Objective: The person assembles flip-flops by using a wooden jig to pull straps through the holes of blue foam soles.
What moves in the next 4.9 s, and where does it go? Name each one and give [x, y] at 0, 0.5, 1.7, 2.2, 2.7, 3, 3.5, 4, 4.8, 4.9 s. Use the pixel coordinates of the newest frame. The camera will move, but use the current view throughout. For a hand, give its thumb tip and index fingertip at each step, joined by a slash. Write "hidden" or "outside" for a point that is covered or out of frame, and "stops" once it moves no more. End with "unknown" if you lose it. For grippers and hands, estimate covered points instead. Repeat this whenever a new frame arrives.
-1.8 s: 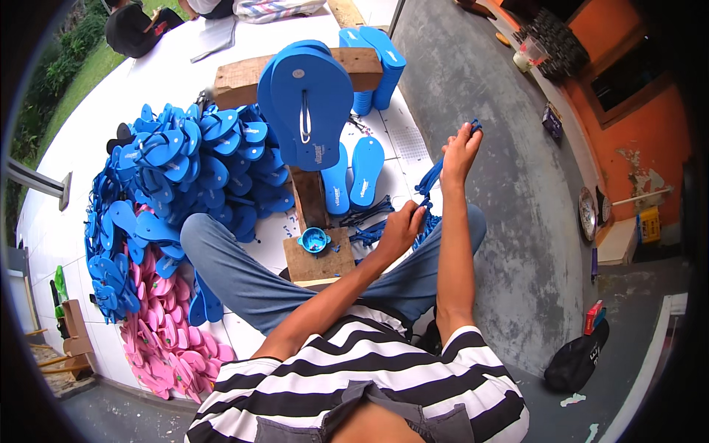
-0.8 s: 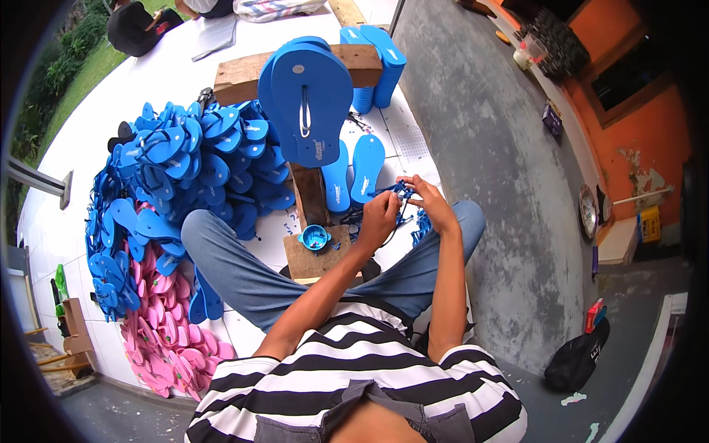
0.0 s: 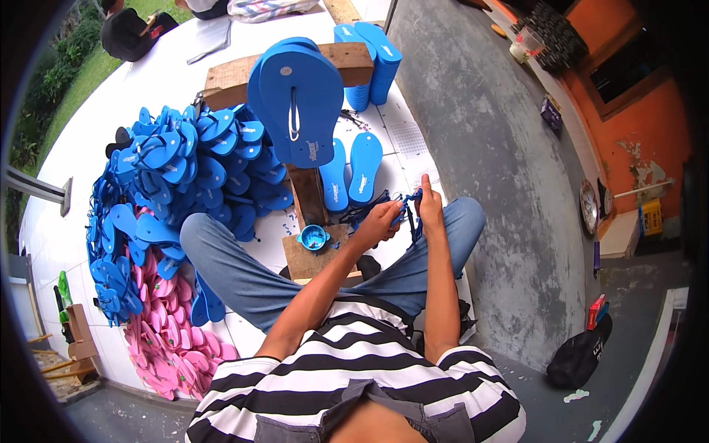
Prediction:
blue flip-flop strap: [409, 206] [395, 201] [330, 224] [328, 228] [326, 233] [319, 221] [285, 204] [288, 197] [284, 198] [283, 200]
left hand: [400, 203]/[402, 216] [381, 188]/[383, 201] [316, 213]/[320, 206] [236, 246]/[245, 252] [345, 257]/[347, 252] [328, 234]/[335, 227] [285, 201]/[293, 193] [276, 195]/[285, 185] [272, 193]/[295, 183] [271, 192]/[293, 182]
right hand: [429, 176]/[419, 196] [395, 202]/[401, 203] [340, 218]/[344, 210] [386, 222]/[380, 227] [324, 203]/[310, 211] [309, 195]/[296, 194] [305, 231]/[307, 222] [314, 217]/[308, 215] [306, 225]/[291, 234] [306, 225]/[291, 234]

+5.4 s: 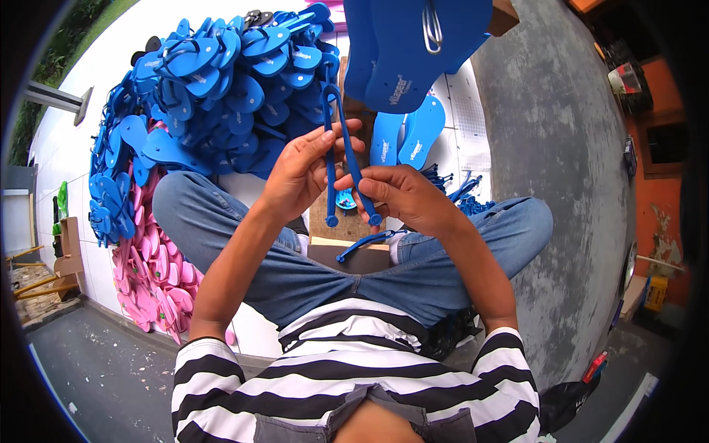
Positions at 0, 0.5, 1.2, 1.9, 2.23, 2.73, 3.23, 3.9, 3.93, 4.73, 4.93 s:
blue flip-flop strap: [339, 144] [341, 147] [346, 156] [348, 169] [355, 191] [435, 94] [432, 81] [438, 56] [434, 62] hidden hidden
blue foam sole: [423, 49] [423, 49] [423, 49] [423, 49] [423, 49] [423, 49] [417, 21] [426, 30] [425, 31] [377, 128] [366, 119]
left hand: [327, 130]/[352, 123] [330, 133]/[357, 127] [338, 139]/[360, 134] [351, 155]/[358, 144] [358, 174]/[364, 165] [367, 150]/[361, 123] outside [417, 11]/outside [418, 8]/outside [366, 143]/[356, 113] [363, 126]/[353, 96]
right hand: [362, 184]/[337, 189] [364, 188]/[340, 193] [364, 198]/[343, 201] [357, 216]/[358, 218] [382, 142]/[374, 132] [438, 107]/[438, 90] [425, 98]/[431, 85] [446, 28]/[461, 2] [433, 24]/outside [399, 151]/[430, 134] [367, 152]/[374, 146]

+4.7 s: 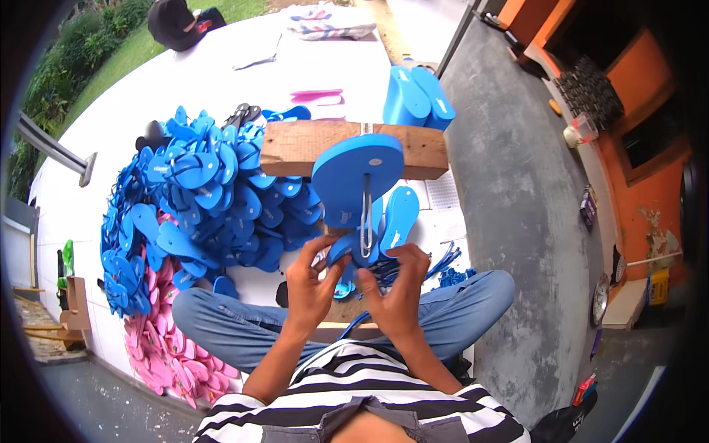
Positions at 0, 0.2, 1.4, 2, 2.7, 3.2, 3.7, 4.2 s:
blue flip-flop strap: hidden hidden [381, 281] [376, 274] [369, 266] [366, 272] [367, 265] [360, 273]
blue foam sole: [352, 249] [344, 243] [395, 228] [385, 180] [385, 180] [385, 180] [385, 180] [380, 176]
left hand: [345, 261]/[335, 239] [340, 255]/[331, 233] [361, 245]/[345, 218] [367, 271]/[366, 260] [361, 283]/[361, 283] [340, 280]/[337, 271] [336, 230]/[333, 224] [364, 159]/[368, 128]
right hand: [369, 267]/[392, 251] [346, 267]/[352, 260] [370, 247]/[408, 199] [373, 252]/[390, 238] [380, 301]/[382, 301] [409, 265]/[411, 243] [386, 244]/[380, 230] [378, 247]/[377, 241]

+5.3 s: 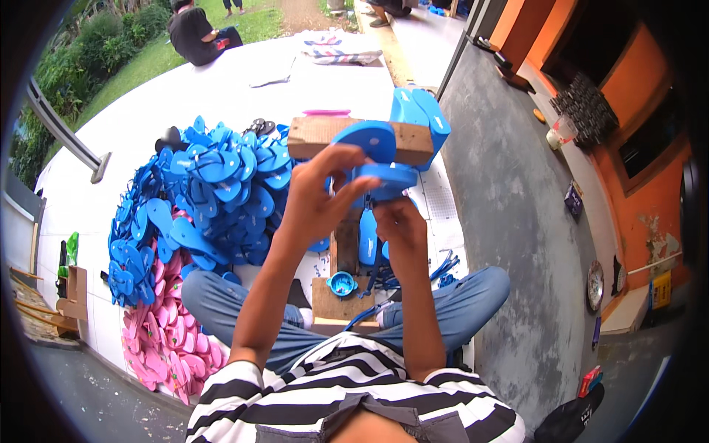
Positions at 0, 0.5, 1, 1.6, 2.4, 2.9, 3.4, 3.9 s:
blue flip-flop strap: [379, 202] [374, 244] [368, 265] [363, 292] [344, 299] [334, 286] [342, 274] [354, 252]
blue foam sole: [384, 179] [380, 184] [381, 219] [383, 209] [347, 290] [337, 277] [353, 254] [350, 217]
left hand: [370, 176]/[360, 155] [368, 154]/[382, 157] [380, 215]/[375, 203] [378, 194]/[377, 185] [332, 251]/[334, 259] [323, 241]/[322, 247] [368, 272]/[348, 244] [375, 228]/[337, 192]
right hand: [377, 212]/[379, 209] [371, 173]/[373, 146] [371, 224]/[370, 195] [372, 203]/[376, 184] [350, 272]/[376, 251] [336, 295]/[342, 296] [371, 254]/[374, 229] [371, 236]/[388, 225]

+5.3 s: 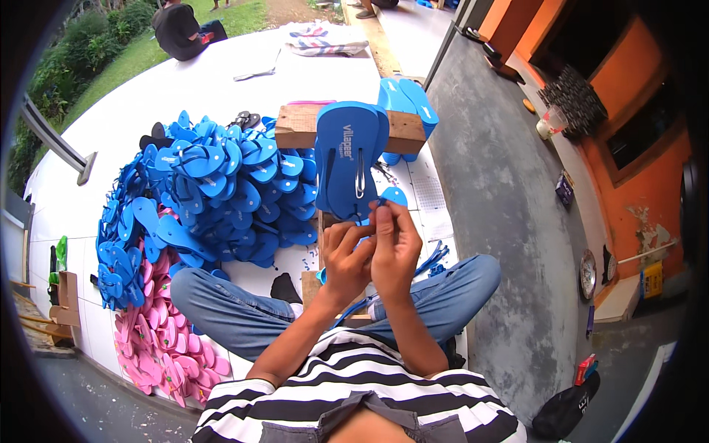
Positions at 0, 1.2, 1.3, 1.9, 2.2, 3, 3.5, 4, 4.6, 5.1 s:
blue flip-flop strap: [336, 188] [349, 175] [348, 187] hidden hidden [377, 267] [382, 223] stops
blue flip-flop strap: [354, 309] [354, 309] [354, 309] [354, 309] [354, 309] [354, 309] [354, 308] [364, 269] [374, 237] [374, 238]
blue foam sole: [348, 158] [350, 154] [345, 166] [344, 243] [354, 296] [381, 258] [383, 219] stops
left hand: [376, 248]/[377, 241] [356, 144]/[338, 125] [353, 153]/[339, 135] [342, 235]/[325, 228] [358, 314]/[348, 303] [359, 252]/[347, 236] [348, 319]/[338, 313] [356, 291]/[356, 292] [336, 296]/[349, 257] [350, 299]/[353, 254]
right hand: [380, 211]/[374, 208] [365, 171]/[363, 191] [369, 180]/[363, 200] [372, 242]/[361, 221] [358, 296]/[362, 273] [393, 241]/[387, 243] [420, 217]/[423, 216] [384, 242]/[368, 237] [429, 184]/[418, 176] [423, 187]/[409, 183]

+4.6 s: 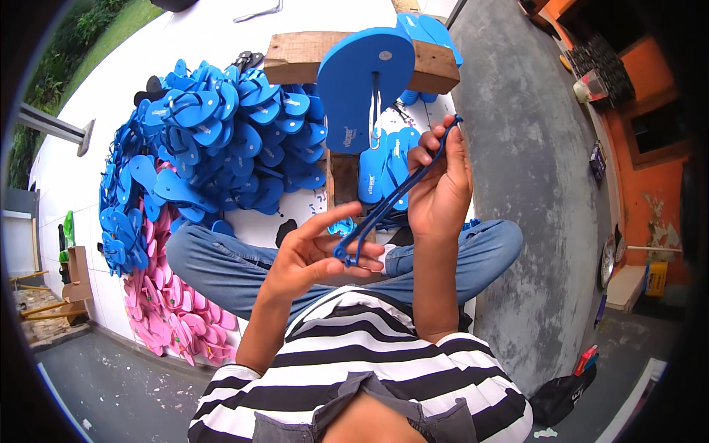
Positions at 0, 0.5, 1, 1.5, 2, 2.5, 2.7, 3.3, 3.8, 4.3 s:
blue flip-flop strap: [393, 197] [385, 202] [406, 253] hidden outside [396, 321] [390, 278] [349, 255] [353, 233] [376, 109]
blue foam sole: [363, 86] [363, 86] [363, 86] [377, 101] [371, 150] [356, 179] [355, 168] [406, 168] [376, 173] [382, 67]
left hand: [343, 263]/[361, 214] [360, 265]/[365, 211] [307, 92]/[310, 56] [383, 87]/[375, 68] [376, 124]/[365, 103] [362, 185]/[356, 157] [355, 178]/[351, 150] [312, 180]/[312, 151] [354, 174]/[347, 153] [374, 60]/[349, 26]
right hand: [461, 132]/[448, 121] [453, 134]/[437, 128] [387, 148]/[383, 143] [390, 132]/[389, 134] [407, 117]/[381, 115] [357, 213]/[366, 195] [370, 196]/[345, 220] [413, 179]/[427, 153] [368, 178]/[393, 151] [376, 82]/[438, 54]

